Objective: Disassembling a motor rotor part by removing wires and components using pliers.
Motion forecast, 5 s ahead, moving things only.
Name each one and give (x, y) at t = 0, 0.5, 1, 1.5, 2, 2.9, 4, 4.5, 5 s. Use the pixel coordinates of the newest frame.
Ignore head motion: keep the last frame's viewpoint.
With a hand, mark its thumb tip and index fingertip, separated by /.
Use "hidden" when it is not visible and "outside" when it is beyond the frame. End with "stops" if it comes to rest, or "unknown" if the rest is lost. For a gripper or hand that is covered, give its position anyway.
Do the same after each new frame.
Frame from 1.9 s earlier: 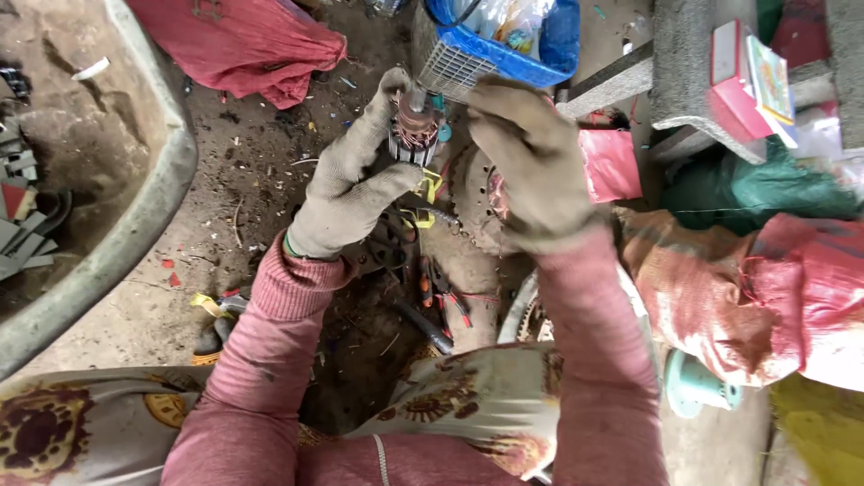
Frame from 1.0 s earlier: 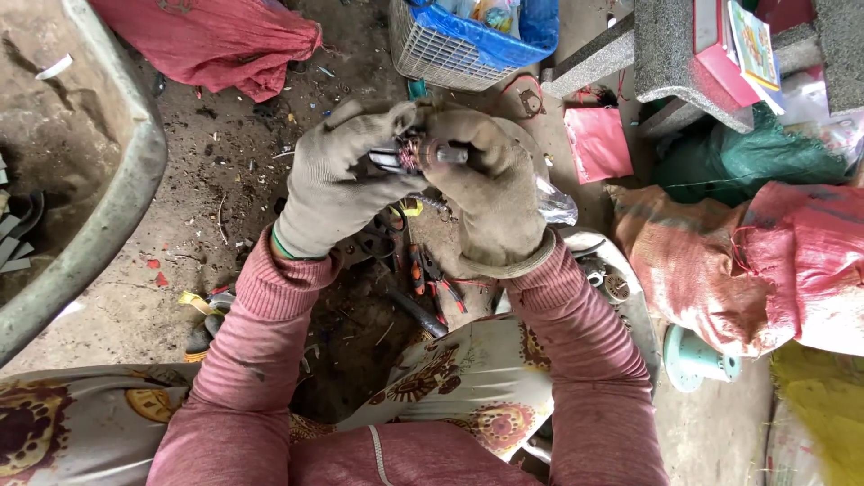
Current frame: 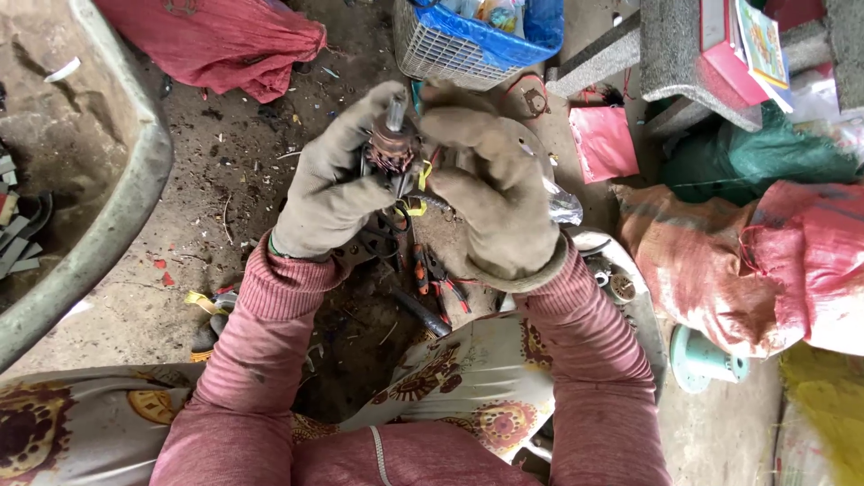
motor rotor with copper windings: (391, 146) (404, 160) (401, 166) (369, 145) (395, 166) (350, 133) (311, 148) (365, 142) (371, 129)
pliers with red and black handles: (443, 275) (443, 275) (443, 275) (443, 275) (443, 275) (443, 275) (443, 275) (427, 278) (478, 268)
strand of copper wire: hidden hidden hidden hidden hidden (382, 177) (332, 157) (370, 179) (381, 183)
left hand: (380, 194)/(387, 100) (417, 218)/(409, 132) (421, 217)/(418, 128) (377, 204)/(359, 116) (419, 210)/(403, 129) (332, 126)/(340, 90) (275, 127)/(288, 96) (335, 117)/(366, 127) (330, 102)/(375, 93)
right hand: (436, 185)/(433, 133) (426, 181)/(427, 154) (426, 179)/(426, 161) (422, 172)/(418, 122) (413, 164)/(417, 159) (375, 210)/(413, 140) (467, 208)/(470, 192) (426, 299)/(440, 276) (464, 261)/(459, 263)

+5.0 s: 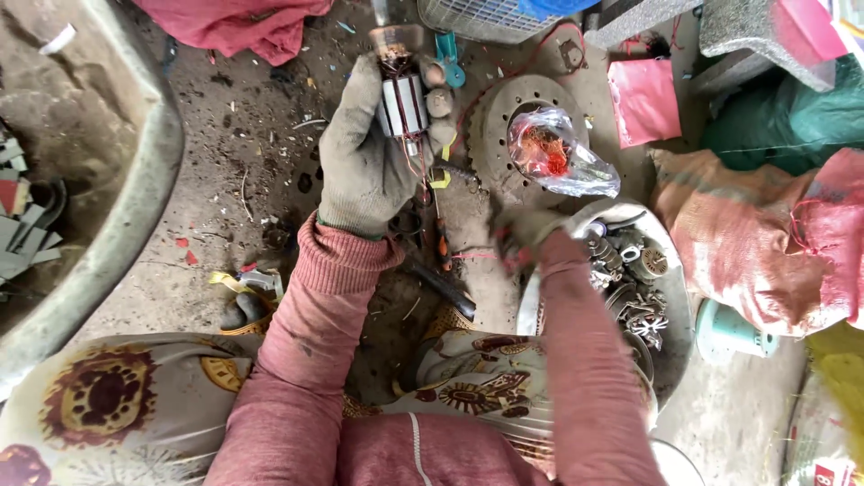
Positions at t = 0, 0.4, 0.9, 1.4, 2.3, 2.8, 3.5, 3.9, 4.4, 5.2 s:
motor rotor with copper windings: (402, 100) (382, 117) (392, 130) (386, 130) (359, 138) (413, 147) (392, 129) (368, 104) (367, 110) (460, 129)
pliers with red and black handles: (508, 246) (499, 262) (444, 250) (436, 259) (535, 260) (638, 296) (678, 258) (532, 222) (499, 279) (499, 279)
strand of copper wire: (413, 165) (407, 199) (408, 183) (398, 194) (378, 215) (430, 205) (444, 181) (422, 167) (400, 153) hidden
left hand: (354, 65)/(408, 54) (346, 108)/(379, 52) (382, 130)/(391, 71) (367, 124)/(378, 80) (324, 70)/(389, 85) (437, 123)/(438, 108) (398, 139)/(407, 119) (384, 69)/(393, 89) (345, 62)/(349, 39) (516, 151)/(508, 134)
right hand: (493, 237)/(486, 238) (473, 275)/(456, 241) (421, 276)/(407, 231) (405, 275)/(400, 229) (471, 237)/(477, 191) (484, 255)/(495, 226) (514, 241)/(531, 226) (444, 225)/(437, 192) (398, 139)/(403, 102) (479, 141)/(463, 118)

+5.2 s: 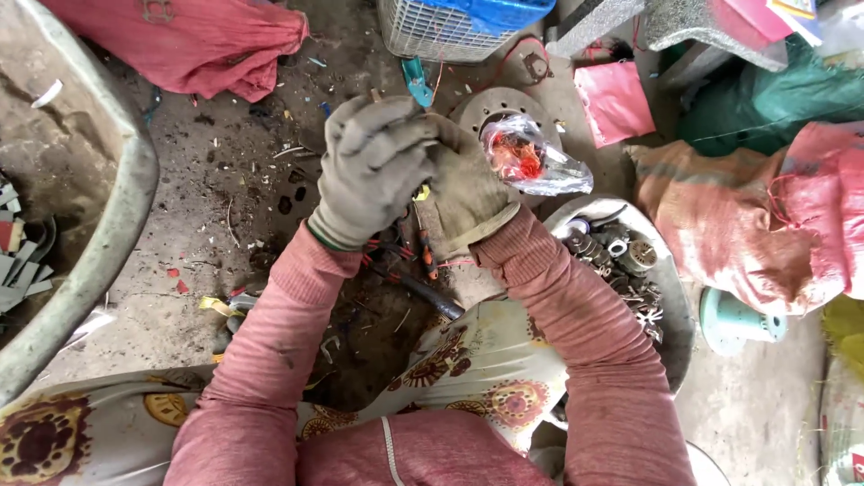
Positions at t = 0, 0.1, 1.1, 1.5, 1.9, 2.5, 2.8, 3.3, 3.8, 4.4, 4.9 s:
motor rotor with copper windings: (398, 142) (389, 165) (410, 158) (403, 161) (404, 167) (422, 181) (422, 183) (345, 133) (335, 147) (350, 157) (373, 164)
strand of copper wire: hidden hidden (447, 74) (509, 75) (509, 65) (477, 84) (463, 93) (442, 106) (404, 169) (395, 175) hidden
left hand: (446, 152)/(432, 137) (439, 147)/(419, 114) (375, 124)/(427, 110) (360, 117)/(424, 136) (370, 114)/(427, 138) (376, 123)/(439, 130) (404, 136)/(449, 149) (331, 88)/(359, 113) (274, 84)/(349, 97) (283, 100)/(365, 98) (352, 111)/(389, 127)
right hand: (423, 151)/(405, 133) (413, 141)/(398, 123) (440, 113)/(433, 102) (478, 107)/(473, 91) (506, 103)/(497, 88) (525, 88)/(506, 89) (519, 96)/(490, 91) (450, 137)/(431, 140) (543, 103)/(524, 99) (396, 191)/(402, 179) (400, 195)/(404, 178)

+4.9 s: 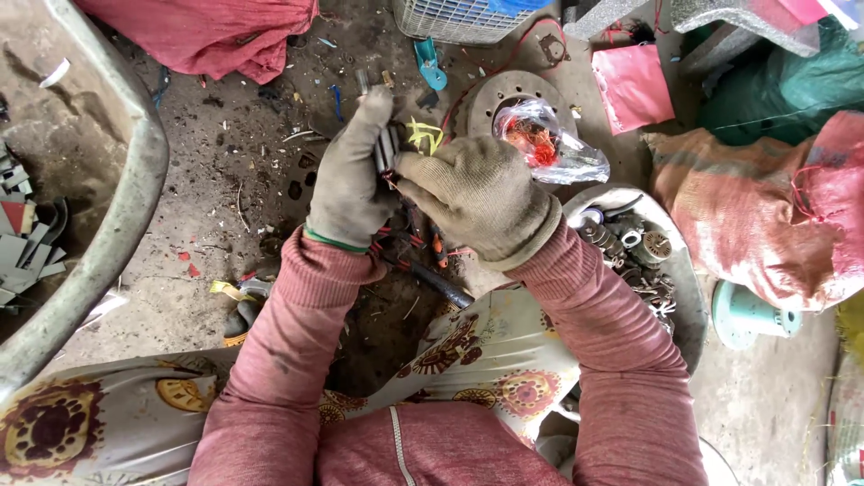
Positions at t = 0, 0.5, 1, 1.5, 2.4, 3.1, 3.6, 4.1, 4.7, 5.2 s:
motor rotor with copper windings: (382, 146) (371, 144) (402, 112) (383, 132) (434, 148) (425, 137) (430, 123) (420, 149) (370, 92) (349, 82)
left hand: (360, 89)/(400, 107) (341, 85)/(383, 85) (409, 128)/(404, 86) (384, 103)/(363, 62) (341, 94)/(347, 36) (424, 172)/(440, 116) (422, 171)/(424, 88) (394, 157)/(429, 92) (366, 110)/(378, 77) (322, 76)/(342, 61)
right hand: (409, 179)/(414, 161) (416, 186)/(416, 167) (430, 163)/(432, 149) (404, 174)/(414, 150) (457, 143)/(456, 124) (458, 132)/(466, 132) (490, 129)/(488, 128) (511, 125)/(506, 134) (450, 206)/(460, 211) (494, 147)/(482, 172)

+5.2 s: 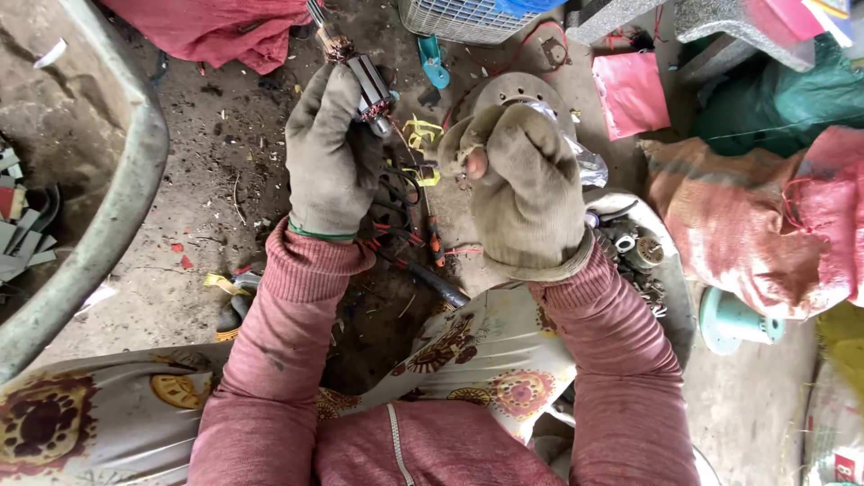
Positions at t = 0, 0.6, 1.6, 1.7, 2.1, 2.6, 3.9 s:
motor rotor with copper windings: (362, 84) (376, 91) (403, 105) (417, 104) (417, 101) (401, 105) (398, 118)
strand of copper wire: (412, 151) (468, 124) (471, 151) (471, 145) (471, 119) (470, 88) (440, 116)
left hand: (335, 77)/(355, 62) (345, 90)/(384, 69) (417, 124)/(393, 61) (425, 128)/(396, 57) (431, 126)/(405, 54) (406, 126)/(399, 57) (396, 119)/(410, 75)
right hand: (511, 158)/(497, 181) (542, 106)/(563, 117) (467, 109)/(514, 114) (493, 107)/(529, 126) (459, 133)/(511, 166) (529, 78)/(547, 63) (444, 148)/(446, 127)

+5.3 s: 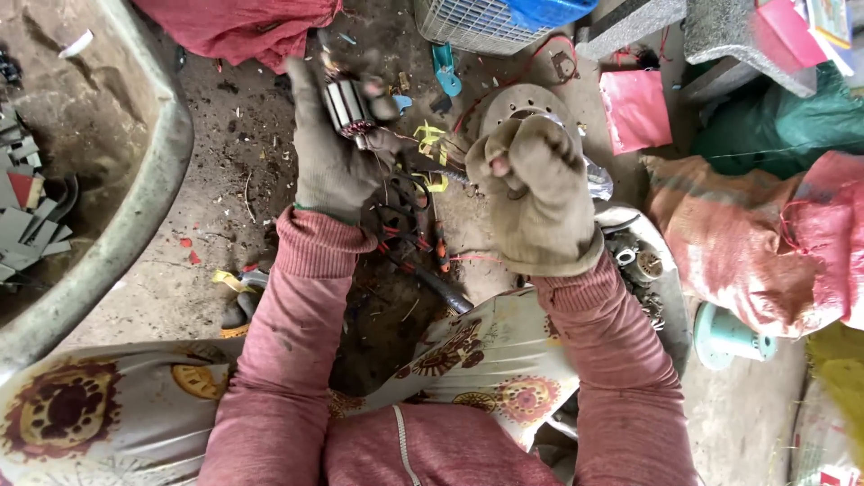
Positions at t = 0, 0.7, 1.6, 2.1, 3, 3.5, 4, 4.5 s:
motor rotor with copper windings: (347, 103) (416, 142) (410, 152) (411, 134) (407, 125) (487, 91) (516, 111) outside
strand of copper wire: (416, 140) hidden (451, 149) (455, 140) hidden hidden hidden hidden
left hand: (291, 48)/(364, 63) (395, 99)/(428, 114) (394, 111)/(434, 110) (402, 105)/(416, 106) (442, 133)/(429, 111) (511, 107)/(503, 81) (532, 113)/(520, 83) (854, 1)/outside
right hand: (533, 146)/(524, 168) (543, 130)/(566, 130) (460, 165)/(464, 153) (464, 160)/(483, 171) (434, 169)/(448, 137) (523, 142)/(492, 114) (556, 98)/(534, 101) outside

